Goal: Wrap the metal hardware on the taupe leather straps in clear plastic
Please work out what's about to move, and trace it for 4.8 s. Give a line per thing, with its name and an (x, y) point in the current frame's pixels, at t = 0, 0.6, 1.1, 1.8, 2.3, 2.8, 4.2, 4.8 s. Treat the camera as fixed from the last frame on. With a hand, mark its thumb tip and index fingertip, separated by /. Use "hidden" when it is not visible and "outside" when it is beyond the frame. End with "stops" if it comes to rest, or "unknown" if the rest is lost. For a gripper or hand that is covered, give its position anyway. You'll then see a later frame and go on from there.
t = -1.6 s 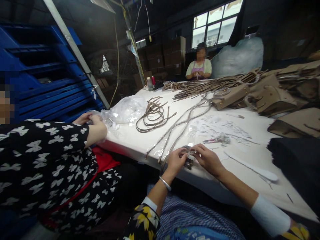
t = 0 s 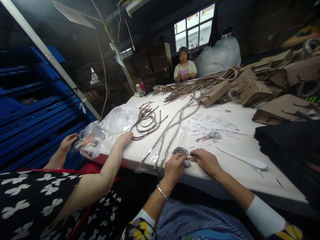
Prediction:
coiled taupe strap in clear plastic: (181, 155) (180, 154) (179, 154) (178, 154) (178, 154) (178, 154) (193, 152) outside
left hand: (183, 163)/(188, 158) (184, 161)/(187, 158) (182, 163)/(178, 145) (182, 158)/(185, 157) (182, 158)/(184, 153) (185, 160)/(186, 159) (191, 149)/(191, 146) (195, 147)/(194, 145)
right hand: (195, 157)/(191, 157) (196, 155)/(191, 153) (183, 159)/(179, 159) (182, 153)/(182, 155) (183, 153)/(182, 155) (183, 149)/(183, 151) (196, 151)/(195, 151) outside

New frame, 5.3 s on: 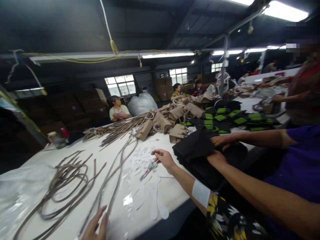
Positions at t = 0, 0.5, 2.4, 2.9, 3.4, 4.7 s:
plastic-sleeved taupe strap with gold clasp: (117, 185) (112, 192) hidden hidden outside outside
left hand: (101, 216)/(102, 209) (94, 225)/(93, 221) unknown
right hand: (155, 151)/(154, 151) (132, 206)/(131, 208) unknown

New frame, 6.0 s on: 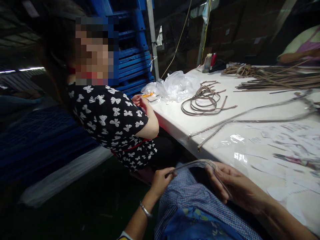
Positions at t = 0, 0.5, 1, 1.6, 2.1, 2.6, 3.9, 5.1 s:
plastic-sleeved taupe strap with gold clasp: (195, 163) (178, 184) (177, 174) (176, 157) (174, 174) (172, 177) (170, 172) (179, 167)
left hand: (175, 173)/(177, 168) (131, 166)/(129, 161) (148, 192)/(142, 172) (175, 179)/(180, 184) (169, 179)/(175, 188) (163, 176)/(167, 183) (163, 178)/(169, 187) (173, 185)/(182, 193)

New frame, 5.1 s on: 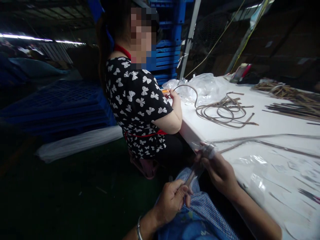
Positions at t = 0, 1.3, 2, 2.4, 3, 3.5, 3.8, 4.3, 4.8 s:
plastic-sleeved taupe strap with gold clasp: (196, 168) (199, 165) (189, 179) (194, 182) (210, 157) (197, 170) (198, 170) (211, 166) (225, 177)
left hand: (187, 184)/(191, 194) (191, 181)/(193, 186) (180, 179)/(184, 169) (178, 172)/(183, 168) (194, 174)/(198, 179) (196, 176)/(199, 187) (192, 173)/(202, 189) (203, 175)/(208, 169) (211, 180)/(221, 178)
right hand: (204, 160)/(199, 148) (203, 161)/(197, 152) (192, 179)/(197, 193) (206, 191)/(193, 195) (214, 163)/(204, 149) (201, 186)/(193, 171) (199, 183)/(194, 177) (211, 172)/(205, 159) (231, 194)/(222, 170)

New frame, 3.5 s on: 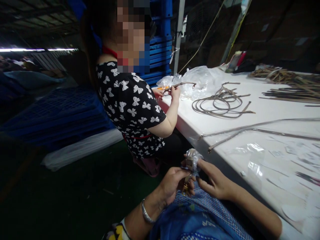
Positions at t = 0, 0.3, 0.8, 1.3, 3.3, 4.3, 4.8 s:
plastic-sleeved taupe strap with gold clasp: (192, 163) (194, 163) (206, 159) (220, 167) hidden (229, 154) (247, 147)
left hand: (191, 169)/(195, 180) (188, 167)/(199, 181) (199, 168)/(204, 161) (208, 172)/(216, 169) (258, 94)/(256, 76) (232, 161)/(227, 155) (253, 154)/(246, 154)
right hand: (197, 178)/(189, 165) (195, 176)/(190, 170) (205, 165)/(200, 152) (225, 184)/(216, 161) (249, 145)/(254, 126) (292, 172)/(287, 174) (286, 169)/(274, 171)

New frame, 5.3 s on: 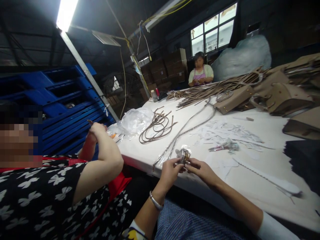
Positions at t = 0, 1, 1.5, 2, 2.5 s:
plastic-sleeved taupe strap with gold clasp: (183, 157) (203, 157) (196, 161) stops
small white wrapping strip: hidden hidden (207, 183) (202, 170) (198, 166)
left hand: (184, 165)/(187, 160) (200, 163)/(202, 157) (197, 169)/(198, 162) stops
right hand: (185, 165)/(181, 161) (202, 162)/(198, 160) (197, 170)/(196, 168) (203, 173)/(201, 167) (198, 164)/(199, 168)

